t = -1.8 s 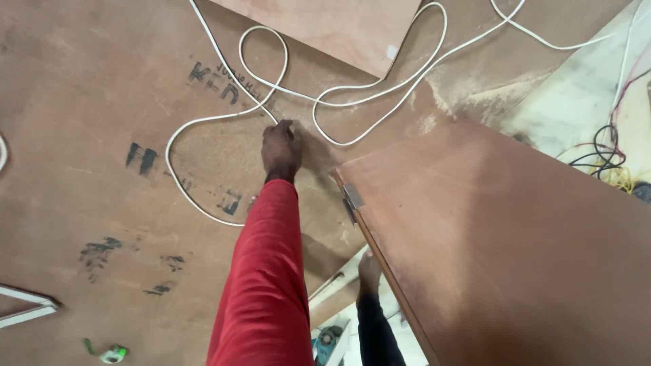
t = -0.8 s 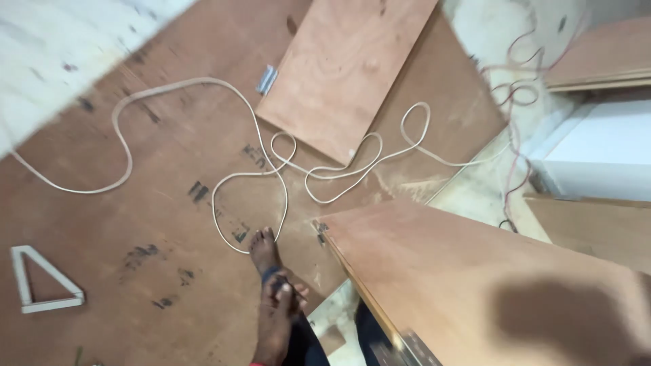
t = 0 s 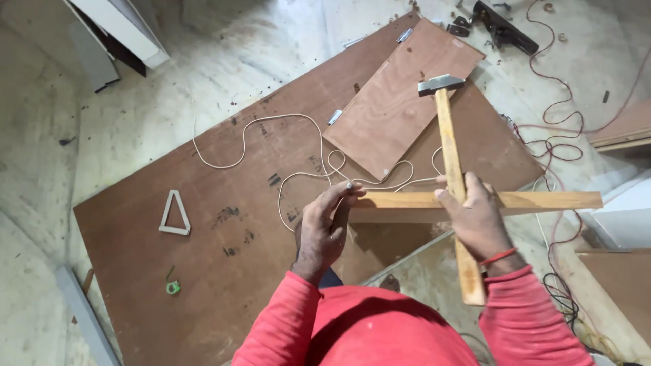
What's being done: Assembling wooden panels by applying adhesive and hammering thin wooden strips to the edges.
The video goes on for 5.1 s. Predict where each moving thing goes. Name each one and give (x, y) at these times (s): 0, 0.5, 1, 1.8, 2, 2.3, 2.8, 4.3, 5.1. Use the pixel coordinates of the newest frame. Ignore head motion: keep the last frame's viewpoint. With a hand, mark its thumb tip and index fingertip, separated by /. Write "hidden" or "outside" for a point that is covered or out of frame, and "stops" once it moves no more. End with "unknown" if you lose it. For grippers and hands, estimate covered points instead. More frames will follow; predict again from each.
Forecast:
wooden-handled hammer: (453, 168) (459, 203) (482, 233) (565, 217) (588, 238) (550, 253) outside (599, 268) outside
hinged plywood panel with edge strip: (458, 208) (445, 211) (440, 213) (447, 214) (447, 215) (442, 213) (435, 207) (444, 216) (438, 207)
small metal nail punch: (350, 187) (350, 181) (353, 184) (342, 191) (421, 183) (423, 194) (421, 191) (488, 186) (492, 188)
left hand: (348, 197)/(352, 184) (349, 194)/(349, 179) (351, 195)/(355, 181) (350, 197)/(342, 184) (414, 191)/(420, 176) (413, 202)/(421, 188) (411, 200)/(419, 190) (481, 193)/(488, 185) (485, 194)/(492, 187)
right hand: (439, 191)/(445, 185) (477, 264)/(480, 245) (483, 288)/(492, 261) (545, 282)/(541, 293) (557, 299)/(550, 305) (542, 317)/(544, 316) (582, 331)/(577, 339) (591, 335)/(591, 327) outside

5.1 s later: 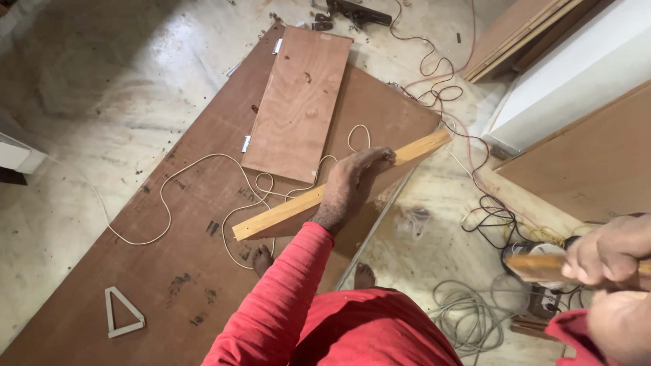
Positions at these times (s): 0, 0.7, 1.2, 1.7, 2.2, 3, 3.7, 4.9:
wooden-handled hammer: (636, 270) (515, 229) (517, 227) (531, 170) outside (517, 170) (465, 168) (519, 226)
hinged plywood panel with edge strip: (351, 193) (340, 196) (343, 189) (337, 192) (338, 191) (334, 201) hidden (385, 252)
small metal nail punch: (388, 156) (409, 118) (444, 119) (443, 121) (447, 122) (433, 129) hidden hidden
left hand: (383, 164)/(388, 155) (411, 131)/(410, 118) (437, 132)/(441, 120) (437, 133)/(440, 123) (447, 136)/(445, 125) (433, 142)/(438, 132) (456, 225)/(451, 212) (307, 334)/(300, 327)
right hand: (604, 260)/(603, 257) (505, 264)/(495, 270) (512, 265)/(506, 268) (531, 224)/(533, 227) outside/(640, 256) (528, 225)/(532, 216) (465, 238)/(479, 202) (515, 229)/(507, 233)

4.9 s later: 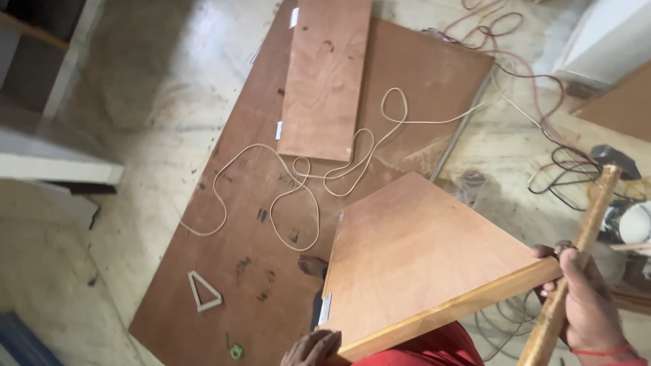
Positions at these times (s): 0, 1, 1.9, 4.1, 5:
wooden-handled hammer: (577, 249) (424, 250) (275, 302) hidden (426, 174)
hinged plywood panel with edge strip: (417, 264) (302, 280) (230, 330) (359, 232) (317, 232)
left hand: (335, 343)/(328, 336) (189, 359)/(202, 333) unknown
right hand: (570, 253)/(561, 256) (419, 285)/(423, 276) (307, 359)/(297, 305) unknown

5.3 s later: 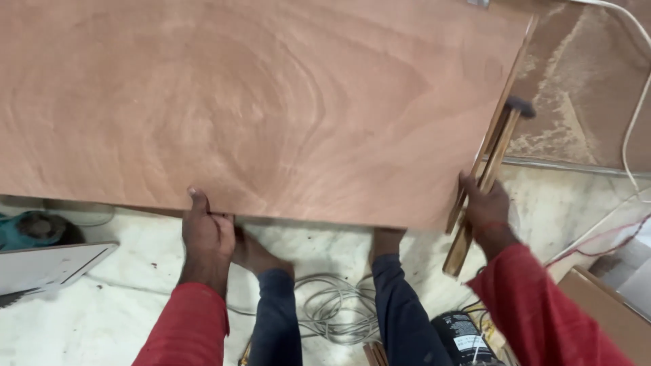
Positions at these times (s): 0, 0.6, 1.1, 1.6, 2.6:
wooden-handled hammer: (490, 175) (477, 126) (520, 212) (523, 164) (430, 35)
hinged plywood panel with edge strip: (249, 107) (237, 101) (319, 116) (326, 116) (326, 116)
left hand: (193, 188)/(202, 179) (178, 159)/(191, 155) (282, 192)/(271, 187) (274, 185)/(265, 171) outside
right hand: (463, 175)/(469, 183) (443, 140)/(457, 141) (449, 188)/(454, 182) (464, 188)/(464, 190) (424, 95)/(472, 58)

